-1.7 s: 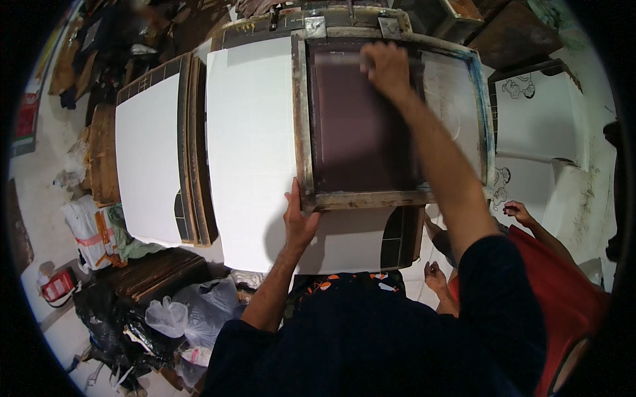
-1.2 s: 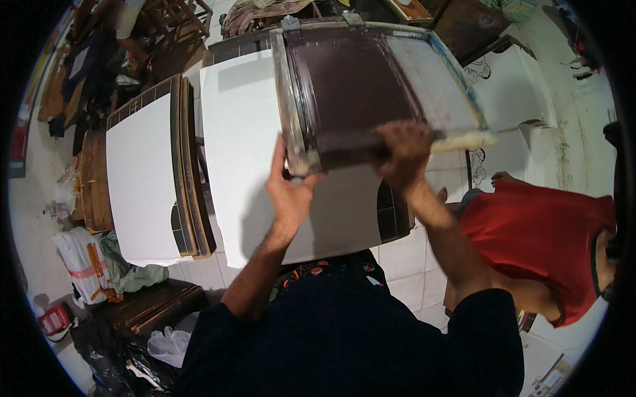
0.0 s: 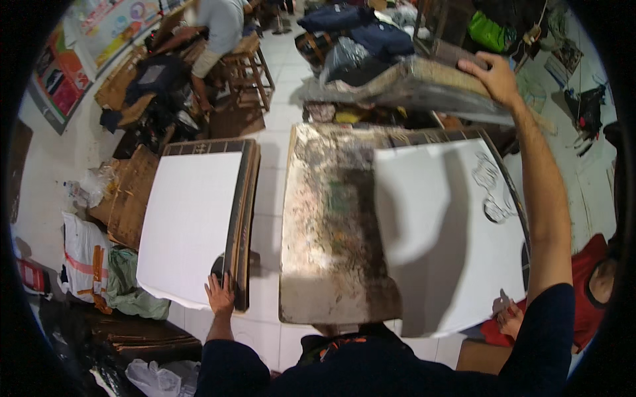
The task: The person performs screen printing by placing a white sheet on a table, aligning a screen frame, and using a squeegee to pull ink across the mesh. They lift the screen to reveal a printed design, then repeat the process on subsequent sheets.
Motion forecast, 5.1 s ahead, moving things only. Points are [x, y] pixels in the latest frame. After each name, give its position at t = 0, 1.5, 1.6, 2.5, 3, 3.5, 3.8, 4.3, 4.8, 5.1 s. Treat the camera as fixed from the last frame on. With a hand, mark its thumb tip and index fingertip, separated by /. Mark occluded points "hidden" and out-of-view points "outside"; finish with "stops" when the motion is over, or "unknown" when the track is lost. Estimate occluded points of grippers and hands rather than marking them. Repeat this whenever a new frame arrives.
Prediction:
wooden screen printing frame: [427, 87] [453, 95] [452, 92] [436, 99] [448, 163] [419, 203] stops
dark ink-stained squeegee: [467, 60] hidden hidden hidden [450, 167] [408, 235] [409, 241] [394, 161] [394, 164] [404, 228]
board with white sheet: [195, 220] [349, 236] [355, 236] [348, 235] stops
left hand: [233, 293]/[224, 272] [286, 275]/[264, 273] [290, 273]/[268, 271] [287, 265]/[258, 263] [368, 219]/[365, 204] [366, 267]/[341, 252] [367, 277]/[350, 248] [366, 286]/[347, 255] [367, 286]/[348, 255] [367, 279]/[350, 250]
right hand: [461, 65]/[478, 56] [456, 61]/[471, 64] [455, 56]/[470, 59] [448, 32]/[469, 46] [437, 175]/[458, 152] [403, 243]/[404, 229] [406, 247]/[404, 234] [390, 165]/[392, 159] [393, 167]/[392, 156] [405, 238]/[404, 221]

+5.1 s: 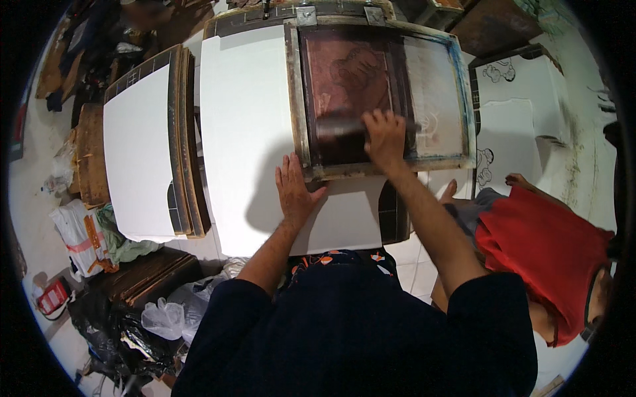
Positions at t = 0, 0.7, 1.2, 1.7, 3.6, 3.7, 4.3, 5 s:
wooden screen printing frame: [383, 94] [388, 94] [381, 91] [386, 90] outside outside outside outside
dark ink-stained squeegee: [366, 126] [372, 144] [351, 21] [373, 163] hidden hidden hidden hidden
board with white sheet: [141, 151] [141, 151] [141, 151] [141, 151] [278, 157] [281, 151] [305, 139] [290, 129]
left hand: [323, 187]/[294, 156] [318, 177]/[289, 150] [313, 187]/[288, 157] [321, 180]/[290, 148] [215, 209]/[198, 211] [216, 209]/[202, 210] [234, 189]/[211, 192] [234, 176]/[205, 177]
right hand: [368, 139]/[364, 117] [372, 149]/[368, 134] [348, 29]/[347, 13] [378, 174]/[374, 155] unknown

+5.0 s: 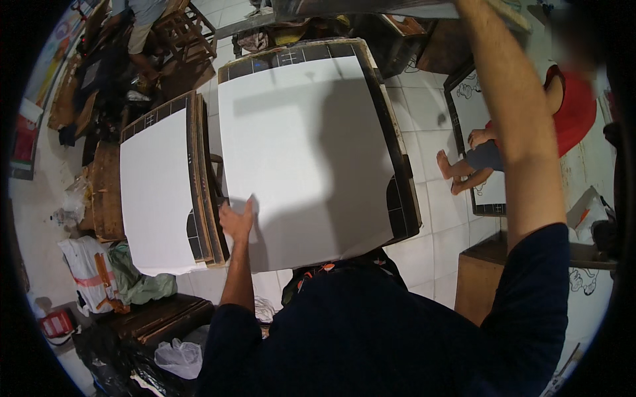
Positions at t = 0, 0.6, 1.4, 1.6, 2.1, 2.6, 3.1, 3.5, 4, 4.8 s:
wooden screen printing frame: [388, 6] [376, 111] [370, 115] stops
dark ink-stained squeegee: hidden [368, 150] [339, 74] [340, 76] [334, 76] [361, 148] [346, 65] [364, 109] [366, 128] [361, 143]
left hand: [252, 200]/[224, 204] [308, 179]/[315, 183] [333, 209]/[304, 180] [333, 214]/[304, 184] [332, 211]/[304, 183] [328, 205]/[305, 178] [325, 215]/[299, 185] [324, 209]/[298, 180] [328, 210]/[302, 181] [332, 204]/[306, 175]
right hand: outside [357, 160]/[361, 145] [337, 81]/[335, 71] [340, 80]/[337, 74] [332, 81]/[329, 69] [361, 149]/[355, 142] [342, 70]/[340, 66] [362, 108]/[361, 100] [366, 131]/[362, 121] [363, 156]/[357, 135]

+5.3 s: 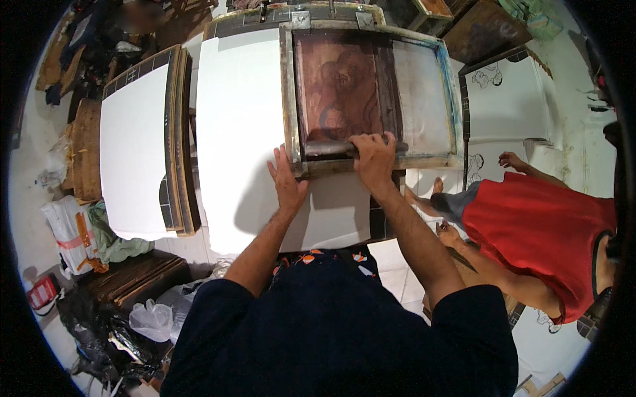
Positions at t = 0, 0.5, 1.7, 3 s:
dark ink-stained squeegee: [356, 148] [357, 143] [356, 110] hidden
left hand: [303, 178]/[281, 147] [305, 179]/[278, 149] [303, 184]/[278, 153] [185, 198]/[185, 169]
right hand: [357, 152]/[354, 138] [356, 149]/[353, 133] [357, 116]/[354, 104] unknown

